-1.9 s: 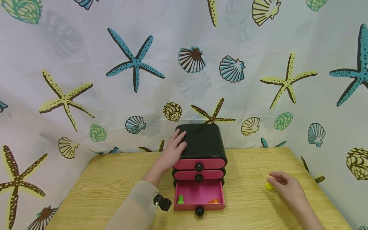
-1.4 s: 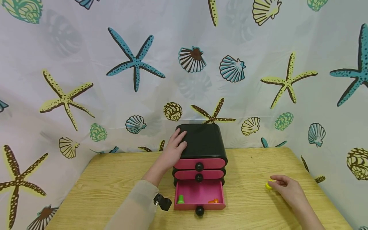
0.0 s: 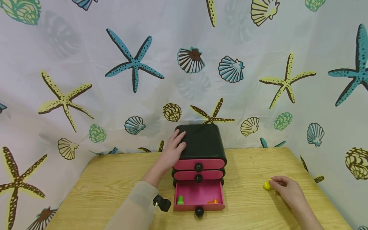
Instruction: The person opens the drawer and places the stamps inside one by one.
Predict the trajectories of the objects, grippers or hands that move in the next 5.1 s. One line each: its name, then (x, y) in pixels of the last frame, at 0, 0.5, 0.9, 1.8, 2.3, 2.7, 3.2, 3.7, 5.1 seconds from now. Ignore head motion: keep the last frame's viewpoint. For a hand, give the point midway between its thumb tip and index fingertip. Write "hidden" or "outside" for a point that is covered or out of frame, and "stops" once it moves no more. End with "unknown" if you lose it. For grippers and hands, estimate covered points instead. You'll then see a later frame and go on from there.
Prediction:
yellow stamp: (267, 185) (263, 179) (255, 175) (230, 177) (217, 184) (212, 187) (201, 200) stops
right hand: (251, 172) (249, 169) (242, 166) (220, 171) (208, 176) (204, 180) (201, 181) (202, 181) (194, 199)

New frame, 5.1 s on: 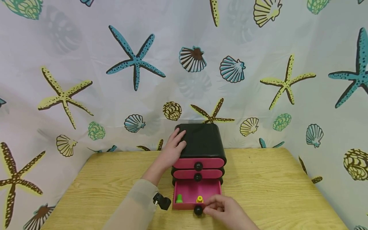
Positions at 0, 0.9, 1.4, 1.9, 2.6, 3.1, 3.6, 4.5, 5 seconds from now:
pink drawer with black knob: (198, 196) (198, 196) (198, 196) (198, 196) (198, 196) (198, 196) (198, 196) (197, 192) (197, 189)
right hand: (193, 198) (188, 207) (187, 206) (186, 205) (189, 207) (189, 209) (188, 207) (187, 200) (187, 193)

